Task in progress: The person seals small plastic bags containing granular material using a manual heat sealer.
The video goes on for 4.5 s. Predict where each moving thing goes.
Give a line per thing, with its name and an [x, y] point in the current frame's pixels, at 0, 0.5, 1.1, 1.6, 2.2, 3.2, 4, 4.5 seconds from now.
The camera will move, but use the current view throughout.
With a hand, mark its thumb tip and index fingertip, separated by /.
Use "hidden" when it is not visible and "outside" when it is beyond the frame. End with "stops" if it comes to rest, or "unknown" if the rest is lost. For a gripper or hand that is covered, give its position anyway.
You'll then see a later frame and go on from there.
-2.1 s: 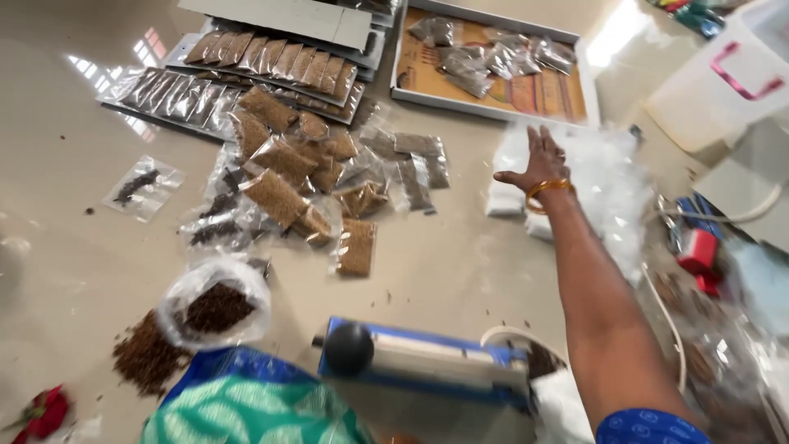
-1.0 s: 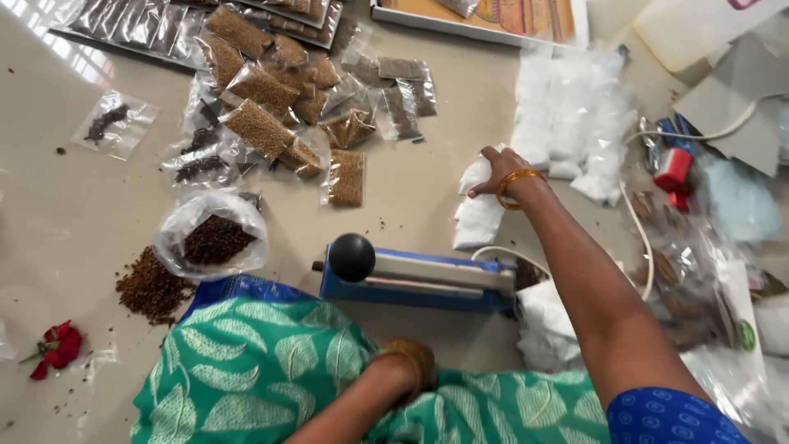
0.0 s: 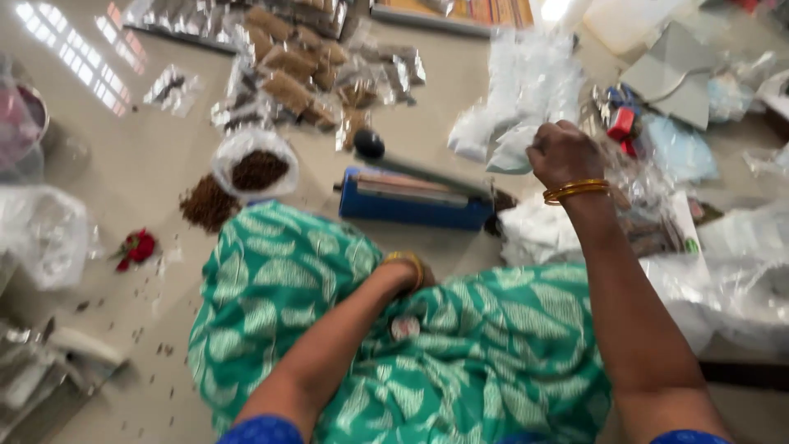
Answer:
small clear packet of white granules: [513, 150] [434, 240] stops
left hand: [444, 281]/[432, 282] [433, 264]/[423, 262] [410, 241]/[404, 237] [404, 223]/[404, 224] [417, 218]/[411, 226] [425, 229]/[422, 227] [427, 226]/[422, 225] [422, 224]/[418, 224]
right hand: [527, 150]/[535, 146] [461, 221]/[468, 216] [436, 256]/[439, 251] [441, 240]/[446, 239] [440, 235]/[436, 234] [444, 233]/[445, 233] [452, 228]/[452, 230] [445, 233]/[443, 233]

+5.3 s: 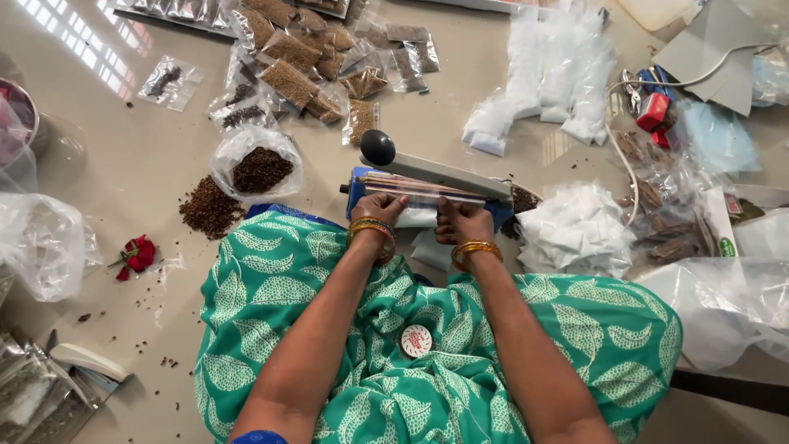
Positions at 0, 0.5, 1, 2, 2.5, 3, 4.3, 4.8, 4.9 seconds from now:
small clear packet of white granules: [419, 211] [419, 214] [421, 213] [410, 202] [431, 205] [432, 207] [422, 205] [443, 222] [443, 233]
left hand: [407, 199]/[399, 205] [409, 200]/[403, 204] [407, 193]/[398, 203] [414, 205]/[414, 210] [409, 201]/[403, 197] [413, 206]/[405, 204] [405, 194]/[412, 205] [428, 222]/[429, 229] [429, 223]/[429, 236]
right hand: [442, 200]/[444, 215] [434, 212]/[437, 215] [437, 204]/[439, 212] [403, 159]/[412, 150] [301, 158]/[331, 159] [307, 155]/[335, 151] [434, 211]/[441, 203] [455, 224]/[450, 235] [454, 228]/[447, 242]

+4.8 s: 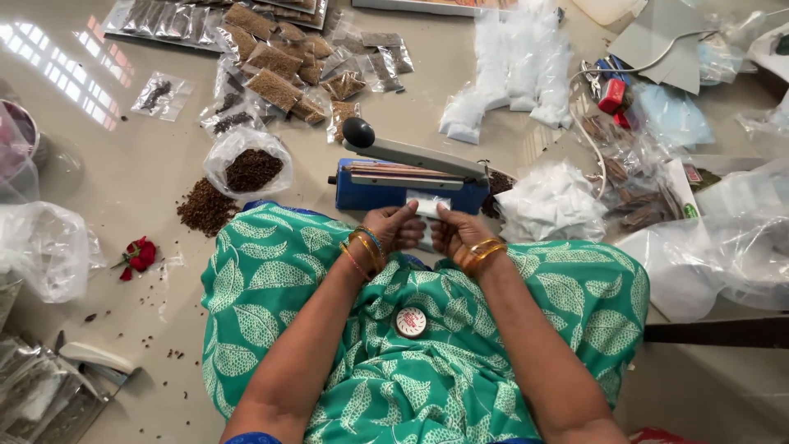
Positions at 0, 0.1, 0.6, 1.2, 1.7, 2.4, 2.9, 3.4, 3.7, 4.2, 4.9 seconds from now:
small clear packet of white granules: [428, 205] [429, 215] [416, 215] [448, 205] hidden hidden hidden hidden hidden hidden hidden
small clear packet of white granules: hidden hidden hidden [426, 240] [427, 224] [417, 211] [415, 209] [412, 210] [411, 206] stops
left hand: [414, 204]/[415, 212] [415, 206]/[416, 219] [419, 224]/[415, 222] [423, 222]/[420, 213] [408, 230]/[402, 221] [400, 200]/[396, 194] [403, 193]/[408, 193] [401, 193]/[400, 200] [401, 190]/[390, 202] [397, 184]/[397, 204] [408, 196]/[410, 206]
right hand: [440, 205]/[436, 217] [439, 210]/[433, 225] [427, 220]/[427, 224] [469, 208]/[475, 212] [432, 246]/[446, 240] [435, 212]/[440, 210] [430, 203]/[432, 203] [419, 199]/[424, 201] [420, 194]/[428, 201] [428, 187]/[434, 192] [421, 155]/[429, 154]

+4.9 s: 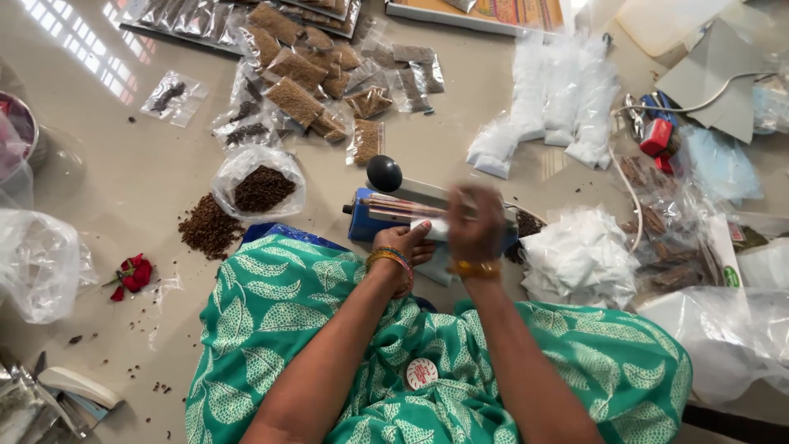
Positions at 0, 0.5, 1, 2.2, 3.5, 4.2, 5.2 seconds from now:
blue manual heat sealer: [429, 211] [431, 197] [430, 198] [449, 227] stops
left hand: [426, 223]/[427, 232] [403, 212]/[412, 213] [390, 207]/[404, 211] [398, 207]/[416, 239] [425, 246]/[421, 236] [423, 227]/[425, 219] [421, 227]/[414, 235]
right hand: [448, 189]/[457, 188] [301, 158]/[322, 125] [305, 155]/[332, 152] [419, 243]/[424, 220] [445, 265]/[457, 260] [463, 242]/[463, 241] [453, 237]/[455, 240]

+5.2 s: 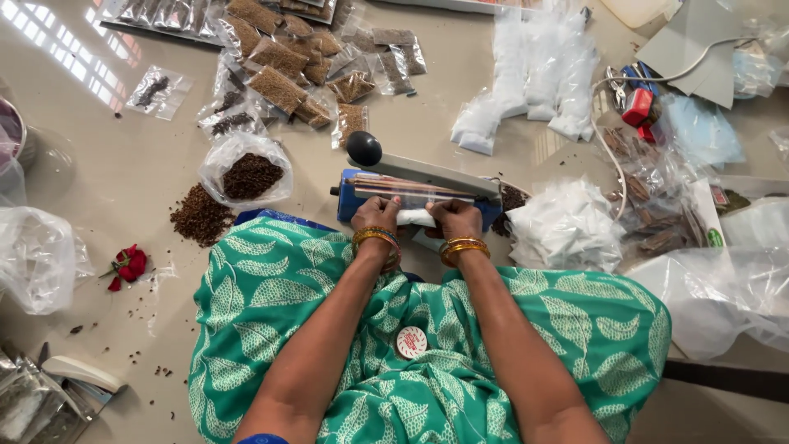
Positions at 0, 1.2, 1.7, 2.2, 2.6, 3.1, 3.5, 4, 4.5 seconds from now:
small clear packet of white granules: [415, 213] [422, 212] [428, 202] [427, 200] [425, 209] [420, 208] [433, 210] [440, 214] [435, 224]
left hand: [398, 197]/[392, 206] [414, 210]/[414, 214] [388, 232]/[399, 221] [399, 204]/[414, 200] [404, 217]/[415, 217] [413, 209]/[417, 213] [419, 211]/[421, 214] [419, 218]/[427, 215] [418, 210]/[403, 198]
right hand: [428, 204]/[431, 208] [457, 196]/[459, 203] [291, 137]/[318, 107] [295, 147]/[321, 143] [292, 146]/[324, 142] [427, 216]/[433, 194] [456, 204]/[459, 212] [465, 212]/[463, 210] [456, 218]/[462, 212]

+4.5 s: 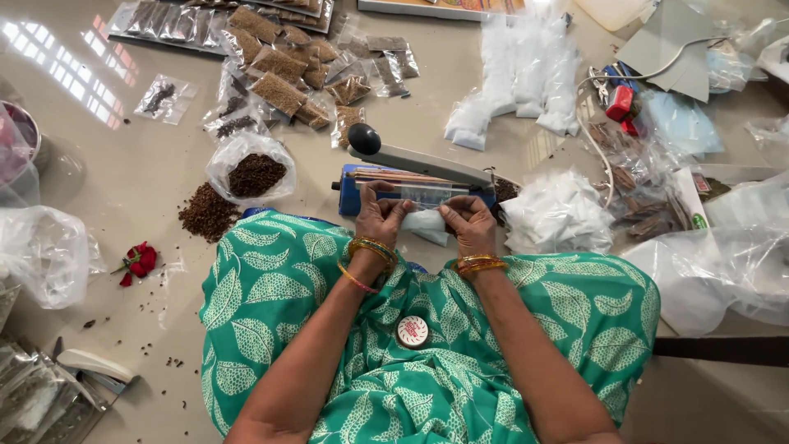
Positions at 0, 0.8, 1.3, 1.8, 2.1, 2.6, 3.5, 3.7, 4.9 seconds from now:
blue manual heat sealer: [417, 179] [417, 179] [417, 179] [417, 179] [417, 179] [408, 192] [417, 191] [416, 191] [411, 185]
small clear packet of white granules: [424, 215] [417, 208] [412, 215] [419, 204] [420, 205] [420, 208] [422, 202] [425, 200] [406, 197]
left hand: [408, 201]/[392, 191] [397, 208]/[400, 205] [400, 202]/[398, 197] [406, 205]/[407, 204] [406, 202]/[407, 203] [392, 199]/[399, 199] [395, 198]/[392, 198] [389, 192]/[393, 190] [393, 192]/[397, 202]
right hand: [444, 208]/[450, 202] [432, 213]/[432, 211] [427, 205]/[426, 208] [443, 193]/[442, 195] [443, 169]/[445, 174] [270, 152]/[295, 141] [281, 134]/[310, 122] [294, 137]/[312, 119] [417, 204]/[422, 199]

